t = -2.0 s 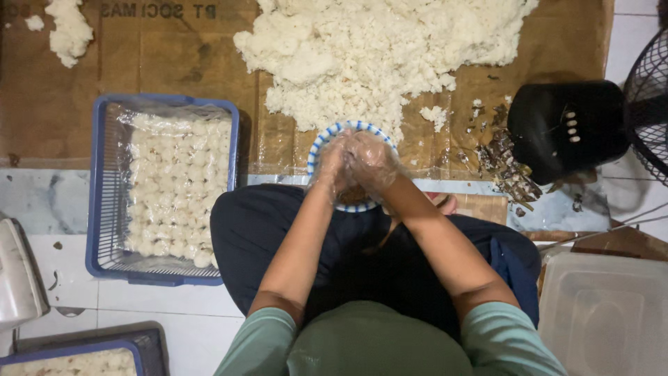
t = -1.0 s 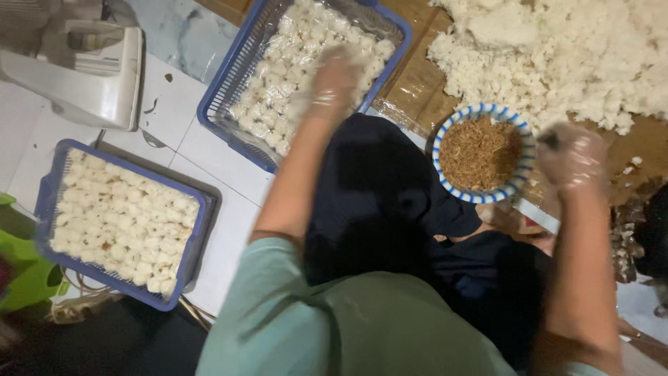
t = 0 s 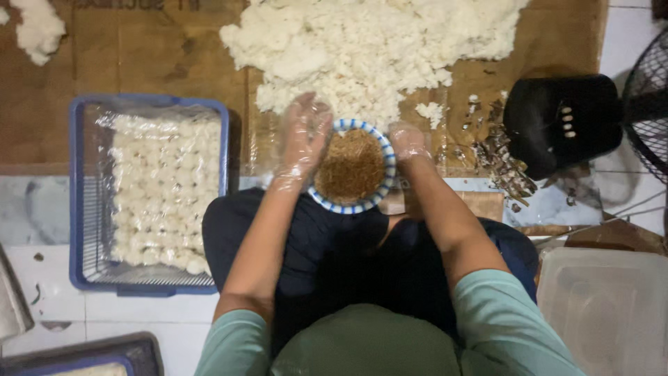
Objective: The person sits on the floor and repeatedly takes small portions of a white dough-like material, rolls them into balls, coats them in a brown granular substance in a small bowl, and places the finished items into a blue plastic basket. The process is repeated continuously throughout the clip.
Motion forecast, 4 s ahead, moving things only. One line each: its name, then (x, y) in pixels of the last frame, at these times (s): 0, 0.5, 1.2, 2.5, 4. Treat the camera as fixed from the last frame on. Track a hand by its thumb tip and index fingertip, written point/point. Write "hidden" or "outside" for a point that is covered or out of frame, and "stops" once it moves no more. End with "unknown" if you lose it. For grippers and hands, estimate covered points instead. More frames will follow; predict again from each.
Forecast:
white rice ball: (429, 113) hidden hidden (330, 149) (337, 160)
left hand: (320, 122)/(308, 105) (319, 117)/(314, 112) (319, 122)/(314, 117) (319, 142)/(328, 141) (321, 134)/(337, 139)
right hand: (393, 137)/(390, 131) (415, 109)/(421, 94) (401, 112)/(403, 99) (342, 165)/(344, 153) (345, 172)/(336, 158)

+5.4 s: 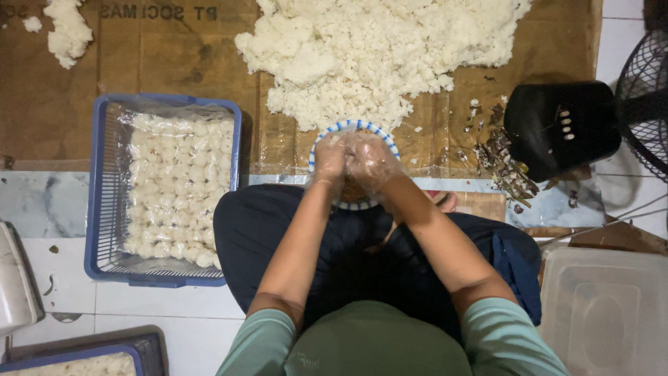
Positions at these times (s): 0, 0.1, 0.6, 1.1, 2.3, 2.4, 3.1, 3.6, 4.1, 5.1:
white rice ball: hidden hidden hidden hidden hidden (199, 165) (277, 156) (324, 151) (333, 149) (336, 147)
left hand: (345, 132)/(350, 134) (341, 127)/(349, 135) (349, 125)/(358, 132) (345, 120)/(359, 134) (190, 203)/(181, 201) (208, 159)/(201, 152) (332, 124)/(337, 122) (312, 128)/(338, 133) (332, 144)/(333, 136) (331, 138)/(337, 132)
right hand: (354, 151)/(347, 143) (365, 148)/(355, 139) (356, 145)/(350, 131) (377, 100)/(377, 96) (392, 145)/(394, 131) (393, 152)/(397, 133) (401, 134)/(402, 126) (330, 152)/(332, 143) (364, 172)/(365, 166) (349, 149)/(346, 144)

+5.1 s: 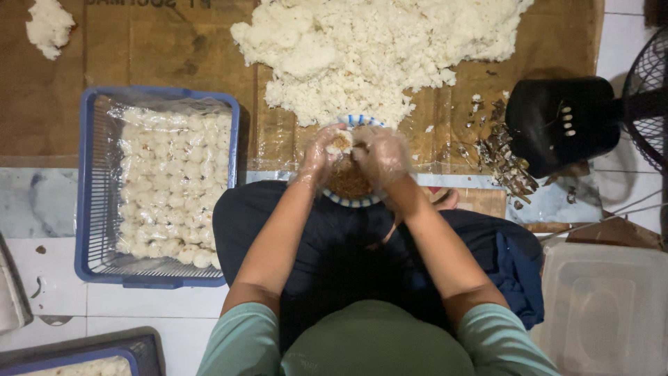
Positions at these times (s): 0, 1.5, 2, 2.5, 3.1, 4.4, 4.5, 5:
left hand: (334, 134)/(340, 128) (320, 115)/(342, 122) (327, 111)/(342, 127) (330, 111)/(343, 124) (341, 118)/(350, 129) (216, 169)/(205, 162) (276, 138)/(271, 127) (334, 128)/(355, 134)
right hand: (356, 145)/(352, 140) (341, 125)/(337, 119) (486, 110)/(484, 107) (477, 84)/(469, 83) (428, 62)/(433, 56) (399, 136)/(401, 131) (403, 136)/(404, 133) (339, 152)/(332, 147)

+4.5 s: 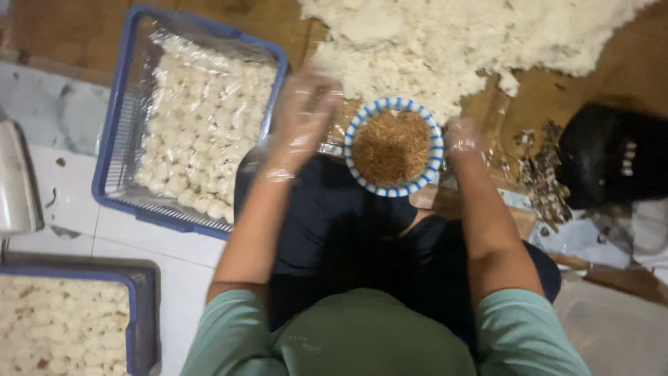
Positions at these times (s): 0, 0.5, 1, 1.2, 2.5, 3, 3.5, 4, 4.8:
white rice ball: hidden (378, 144) (387, 127) (389, 127) (385, 124) (384, 125) (385, 126) (378, 127) (392, 129)
left hand: (327, 105)/(324, 92) (384, 108)/(404, 120) (386, 119)/(393, 112) (395, 127)/(399, 115) (387, 125)/(388, 113) (389, 125)/(386, 112) (389, 122)/(387, 111) (381, 120)/(384, 113) (387, 111)/(399, 109)
right hand: (449, 133)/(450, 130) (386, 135)/(379, 129) (454, 148)/(463, 122) (441, 168)/(437, 155) (410, 134)/(411, 131) (419, 132)/(420, 132) (451, 140)/(448, 135) (463, 131)/(461, 126) (474, 93)/(480, 91)

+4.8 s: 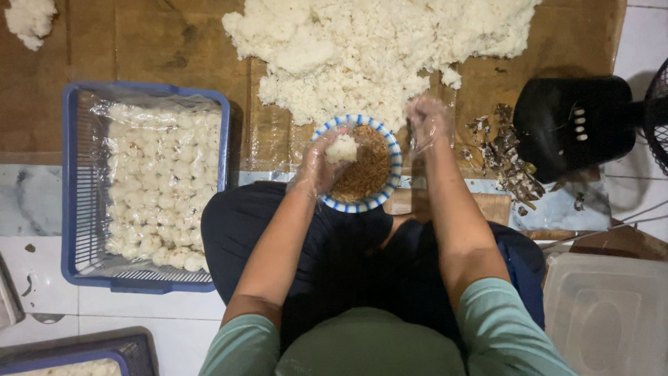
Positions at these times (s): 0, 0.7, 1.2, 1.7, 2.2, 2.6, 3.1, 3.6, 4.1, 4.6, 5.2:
white rice ball: (341, 149) (323, 143) (333, 147) (339, 152) (336, 149) hidden hidden hidden (329, 150) hidden hidden
left hand: (331, 134)/(344, 129) (324, 136)/(324, 127) (327, 142)/(332, 132) (328, 137)/(342, 133) (334, 148)/(336, 134) (319, 135)/(341, 139) (324, 127)/(346, 136) (323, 128)/(332, 131) (309, 126)/(336, 138) (329, 132)/(335, 137) (332, 137)/(336, 127)
right hand: (413, 97)/(418, 95) (366, 137)/(364, 125) (341, 178)/(343, 172) (353, 151)/(351, 149) (362, 151)/(362, 149) (328, 165)/(324, 150) (346, 129)/(346, 119) (332, 154)/(320, 143) (354, 131)/(350, 118) (330, 164)/(325, 153) (329, 155)/(331, 147)

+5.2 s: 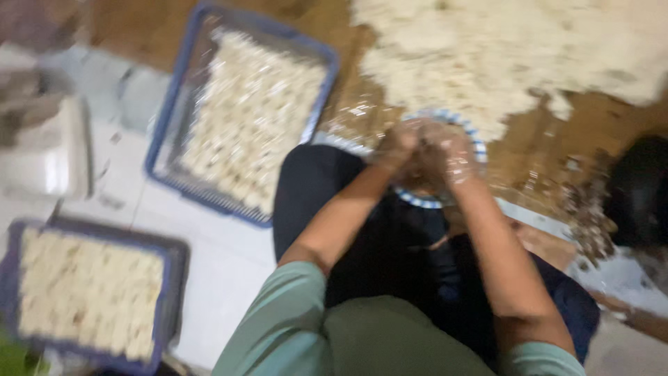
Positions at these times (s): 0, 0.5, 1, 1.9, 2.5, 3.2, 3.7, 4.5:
white rice ball: hidden hidden hidden hidden (529, 115) (430, 136) (406, 126) (422, 142)
left hand: (427, 125)/(434, 116) (218, 133)/(219, 134) (250, 160)/(227, 153) (439, 97)/(435, 93) (428, 102)/(429, 99) (423, 112)/(441, 120) (402, 109)/(411, 107) (427, 128)/(433, 118)
right hand: (425, 140)/(428, 133) (517, 161)/(522, 158) (479, 150)/(492, 116) (540, 103)/(551, 85) (523, 106)/(536, 95) (439, 140)/(440, 126) (415, 149)/(424, 136) (433, 130)/(435, 129)

